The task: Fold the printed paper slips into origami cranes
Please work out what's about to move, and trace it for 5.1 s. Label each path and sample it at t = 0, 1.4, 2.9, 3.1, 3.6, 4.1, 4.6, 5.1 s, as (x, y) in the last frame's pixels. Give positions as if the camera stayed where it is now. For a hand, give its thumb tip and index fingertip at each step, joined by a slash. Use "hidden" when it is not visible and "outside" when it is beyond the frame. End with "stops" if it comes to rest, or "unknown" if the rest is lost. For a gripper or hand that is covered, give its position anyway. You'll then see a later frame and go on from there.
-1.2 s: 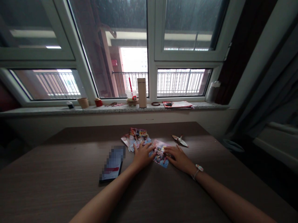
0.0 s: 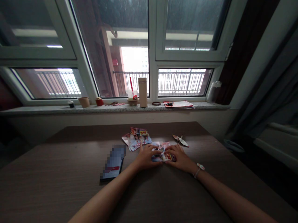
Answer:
left hand: (161, 164)/(162, 154) (157, 152)/(159, 152) (160, 155)/(161, 153) (161, 158)/(163, 158) (158, 154)/(160, 152) stops
right hand: (166, 162)/(164, 155) (168, 152)/(167, 151) stops

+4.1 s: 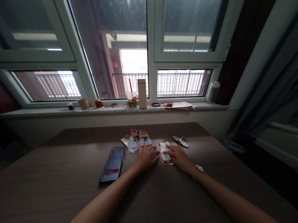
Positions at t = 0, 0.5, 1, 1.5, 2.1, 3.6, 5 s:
left hand: (158, 157)/(160, 152) (158, 157)/(160, 153) (158, 157)/(160, 151) (159, 157)/(161, 151) (160, 154)/(162, 149) (162, 154)/(161, 149) (163, 154)/(163, 147)

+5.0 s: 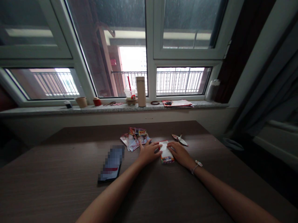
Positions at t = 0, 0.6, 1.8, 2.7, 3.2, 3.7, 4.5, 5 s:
right hand: (169, 148)/(166, 148) (171, 150)/(167, 149) (173, 162)/(169, 149) (172, 163)/(168, 146) (173, 162)/(167, 144) (168, 161)/(167, 146) (168, 153)/(167, 149) (170, 148)/(168, 147)

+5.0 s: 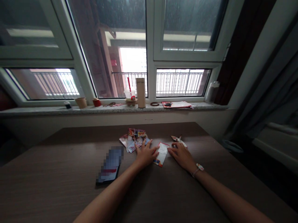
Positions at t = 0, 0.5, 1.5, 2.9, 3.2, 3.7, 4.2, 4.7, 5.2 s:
right hand: (169, 150)/(167, 149) (171, 149)/(168, 147) (168, 148)/(169, 150) (165, 158)/(168, 148) (162, 164)/(167, 147) (163, 161)/(166, 148) (165, 160)/(164, 152) (168, 153)/(166, 150) (168, 151)/(167, 146)

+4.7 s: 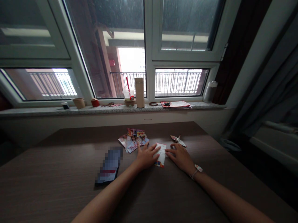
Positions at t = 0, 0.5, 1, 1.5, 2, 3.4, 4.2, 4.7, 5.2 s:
right hand: (167, 153)/(165, 150) (167, 150)/(167, 146) (168, 151)/(165, 147) (166, 153)/(166, 150) (164, 164)/(165, 149) (166, 155)/(165, 152) (165, 152)/(166, 144) (166, 151)/(167, 147) (165, 158)/(166, 147)

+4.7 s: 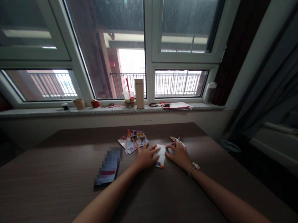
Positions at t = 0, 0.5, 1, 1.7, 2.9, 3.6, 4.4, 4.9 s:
right hand: (166, 152)/(166, 148) (165, 159)/(166, 148) (163, 167)/(165, 148) (166, 158)/(163, 151) (167, 157)/(164, 154) (167, 156)/(164, 156) (165, 153)/(165, 149) (165, 155)/(162, 152)

